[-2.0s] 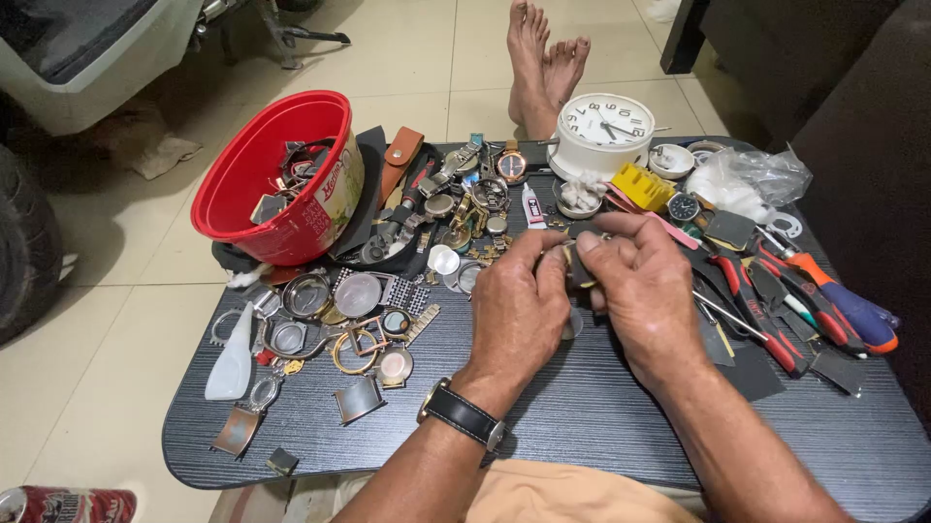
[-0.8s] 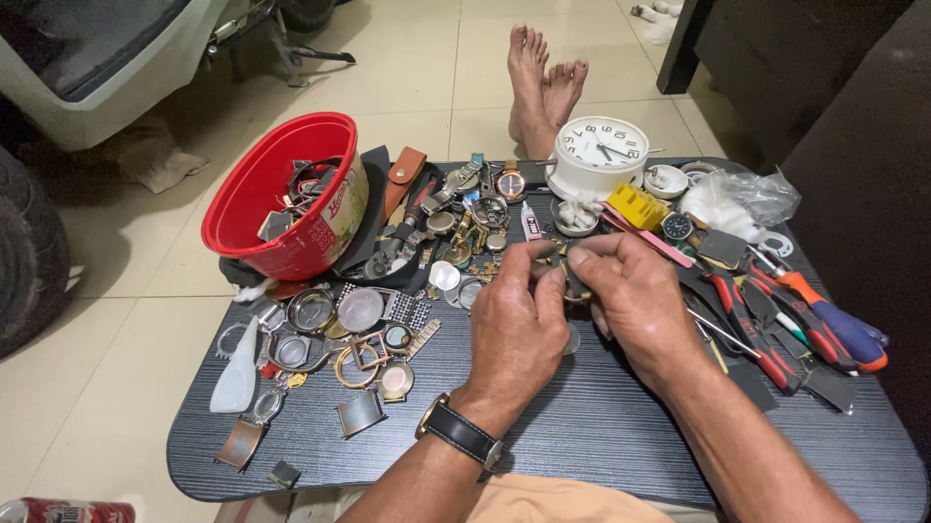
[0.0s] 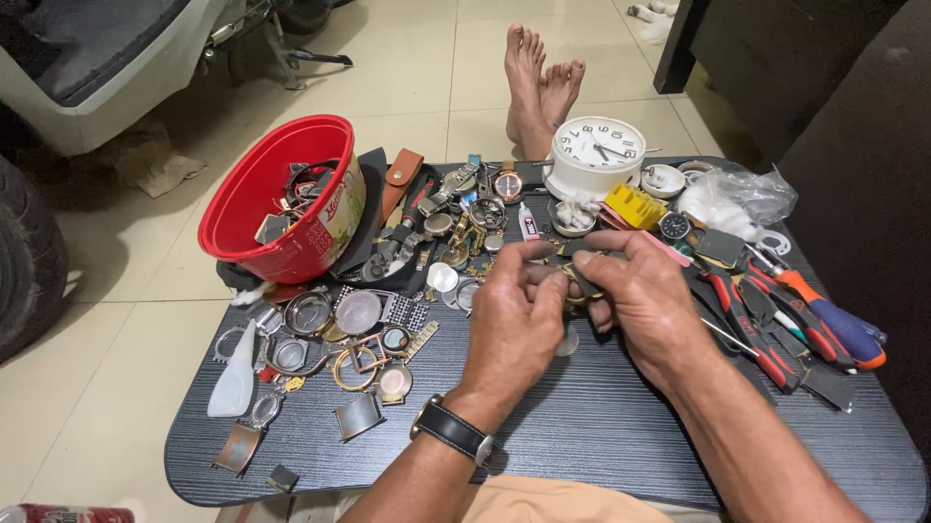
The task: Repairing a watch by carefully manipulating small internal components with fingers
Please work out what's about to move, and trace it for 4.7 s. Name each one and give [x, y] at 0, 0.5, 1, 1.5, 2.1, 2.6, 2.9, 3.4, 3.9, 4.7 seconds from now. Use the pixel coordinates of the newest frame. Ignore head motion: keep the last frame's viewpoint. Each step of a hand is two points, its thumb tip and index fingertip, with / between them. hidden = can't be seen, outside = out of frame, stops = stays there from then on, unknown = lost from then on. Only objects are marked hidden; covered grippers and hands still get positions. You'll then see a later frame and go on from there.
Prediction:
small folded piece of dark sandpaper: [586, 278] [587, 277] [582, 278] [583, 285] [582, 287] [582, 278] [585, 284] [589, 274] [575, 294] [579, 290]
left hand: [551, 278]/[541, 246] [563, 284]/[543, 251] [560, 293]/[552, 249] [559, 297]/[555, 249] [554, 297]/[554, 250] [553, 292]/[555, 246] [545, 286]/[537, 240] [556, 292]/[562, 263] [539, 284]/[555, 269] [540, 283]/[555, 275]
right hand: [579, 255]/[586, 241] [584, 256]/[590, 243] [573, 262]/[588, 249] [578, 272]/[592, 249] [578, 270]/[592, 246] [578, 260]/[590, 243] [573, 264]/[589, 246] [590, 255]/[599, 244] [567, 274]/[582, 248] [579, 271]/[589, 252]

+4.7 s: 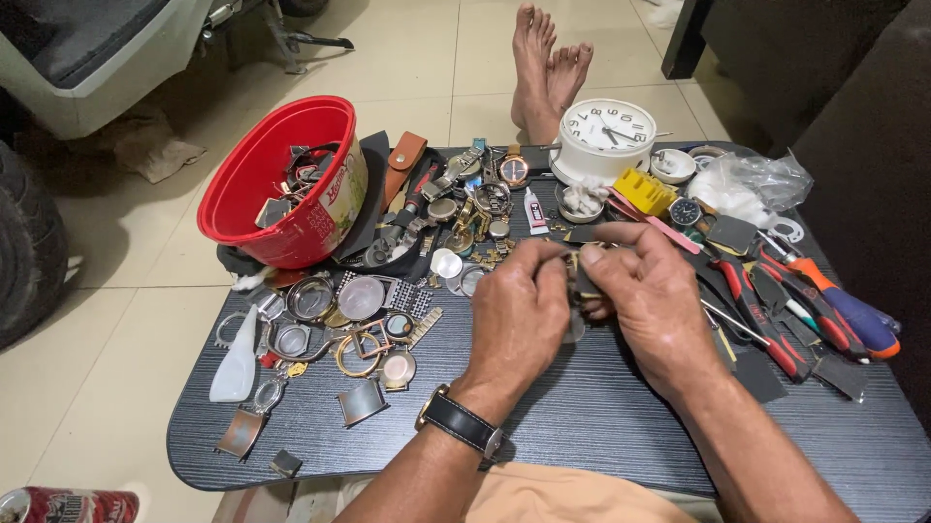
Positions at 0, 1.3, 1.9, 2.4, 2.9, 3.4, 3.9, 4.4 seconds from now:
metal watch case: [573, 273] [569, 266] [590, 264] [582, 260] [586, 266] stops
small folded piece of dark sandpaper: [586, 275] [581, 275] [597, 259] [588, 257] [593, 263] [593, 274] [589, 277] [594, 264]
left hand: [547, 265]/[563, 258] [550, 267]/[562, 258] [575, 264]/[590, 282] [566, 271]/[577, 284] [564, 269]/[578, 287] [564, 276]/[578, 293] [567, 277]/[567, 299] [578, 262]/[575, 300]
right hand: [587, 255]/[598, 236] [581, 255]/[593, 242] [601, 241]/[604, 231] [594, 248]/[599, 223] [597, 247]/[598, 230] [597, 258]/[599, 244] [592, 260]/[594, 247] [594, 243]/[591, 234]

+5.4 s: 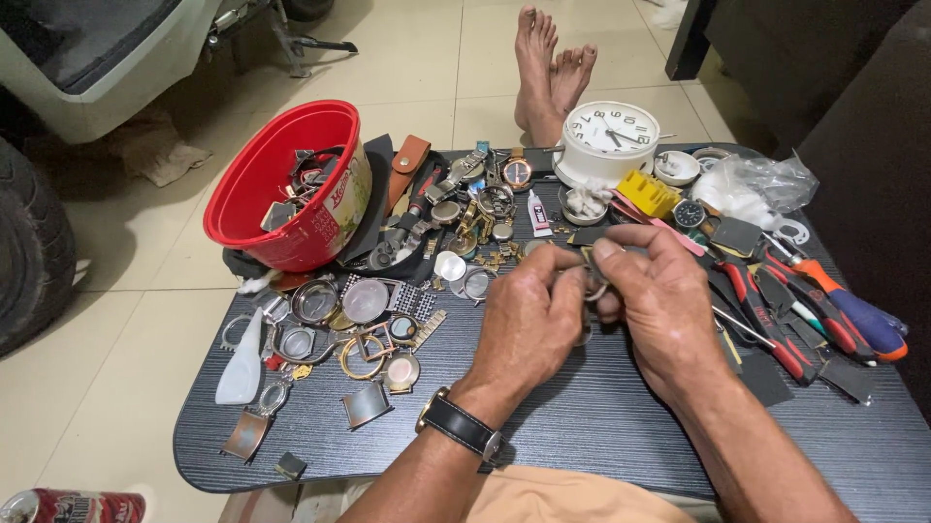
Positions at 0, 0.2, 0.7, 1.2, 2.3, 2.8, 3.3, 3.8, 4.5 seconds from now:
metal watch case: [591, 280] [584, 276] [579, 277] [588, 275] [586, 275] [587, 274] [584, 268] [590, 247] [585, 244]
small folded piece of dark sandpaper: [596, 261] [593, 269] [592, 281] [614, 274] [602, 270] [603, 262] [599, 263] [597, 241] [592, 240]
left hand: [567, 274]/[582, 269] [558, 270]/[573, 264] [552, 265]/[565, 265] [572, 268]/[579, 264] [582, 278]/[590, 271] [583, 280]/[590, 274] [581, 278]/[587, 269] [583, 267]/[599, 260] [570, 217]/[580, 226]
right hand: [601, 247]/[610, 236] [600, 249]/[608, 236] [591, 260]/[602, 242] [613, 245]/[614, 234] [602, 255]/[611, 244] [609, 250]/[624, 237] [603, 244]/[615, 236] [595, 232]/[593, 217] [589, 214]/[596, 215]

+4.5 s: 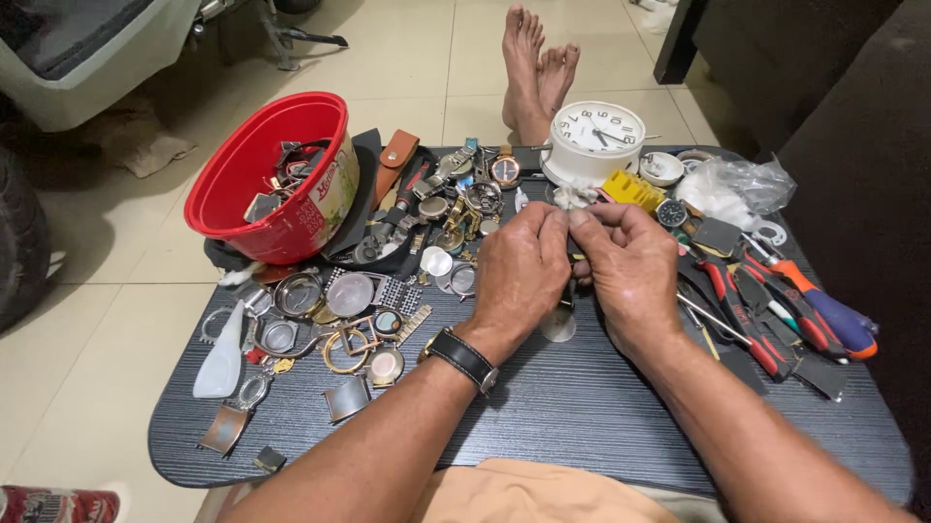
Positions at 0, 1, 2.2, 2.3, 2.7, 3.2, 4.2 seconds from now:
left hand: [555, 216]/[565, 226] [544, 222]/[558, 229] [548, 223]/[566, 224] [534, 220]/[553, 216] [536, 218]/[555, 217] [551, 228]/[569, 234] [555, 240]/[575, 232]
right hand: [574, 214]/[581, 215] [578, 230]/[584, 215] [582, 221]/[589, 212] [562, 237]/[573, 224] [567, 238]/[580, 208] [582, 224]/[588, 212] [573, 228]/[586, 206]

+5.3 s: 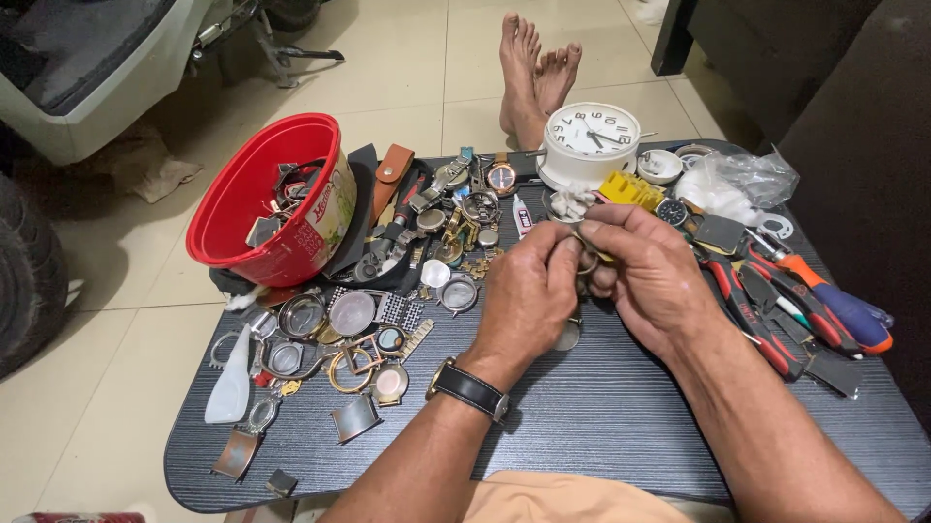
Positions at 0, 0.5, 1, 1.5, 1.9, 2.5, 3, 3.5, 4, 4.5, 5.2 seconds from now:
metal watch case: [580, 253] [562, 251] [570, 254] [576, 255] [574, 256] [568, 254] [562, 256] [557, 252] [559, 256] [561, 256] [553, 258]
small folded piece of dark sandpaper: [588, 240] [576, 251] [580, 249] [585, 238] [583, 239] [578, 249] [572, 251] [571, 256] [571, 256] [571, 252] [563, 266]
left hand: [564, 245]/[581, 246] [531, 237]/[542, 236] [549, 249]/[568, 238] [555, 252]/[573, 245] [557, 249]/[567, 243] [551, 249]/[564, 248] [537, 239]/[555, 240] [526, 227]/[529, 212] [531, 229]/[532, 210] [532, 245]/[536, 214] [531, 245]/[543, 229]
right hand: [590, 223]/[587, 214] [571, 230]/[578, 217] [572, 229]/[583, 217] [584, 223]/[592, 214] [585, 221]/[591, 214] [577, 225]/[586, 214] [570, 232]/[576, 221] [565, 237]/[571, 220] [565, 239]/[569, 222] [565, 233]/[574, 218] [550, 245]/[566, 223]

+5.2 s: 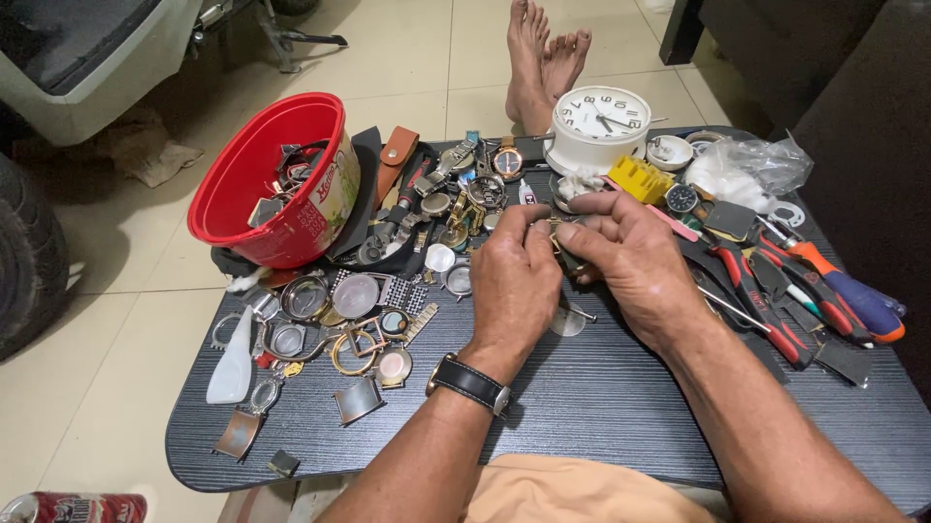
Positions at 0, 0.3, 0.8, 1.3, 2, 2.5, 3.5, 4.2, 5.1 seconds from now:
metal watch case: [560, 243] [563, 241] [567, 241] [573, 241] stops
small folded piece of dark sandpaper: [570, 251] [573, 244] [576, 237] [583, 230] stops
left hand: [538, 229]/[551, 212] [541, 231]/[557, 229] [551, 232]/[564, 233] [552, 234]/[564, 238] [558, 239]/[572, 238] [557, 240]/[570, 236] [560, 235]/[571, 229] [554, 235]/[566, 229] [556, 241]/[569, 237]
right hand: [557, 230]/[573, 208] [568, 219]/[582, 199] [573, 215]/[585, 200] [578, 207]/[587, 198] [574, 210]/[587, 200] [581, 207]/[590, 198] [580, 209]/[591, 201] [577, 213]/[587, 204] [575, 209]/[580, 204]

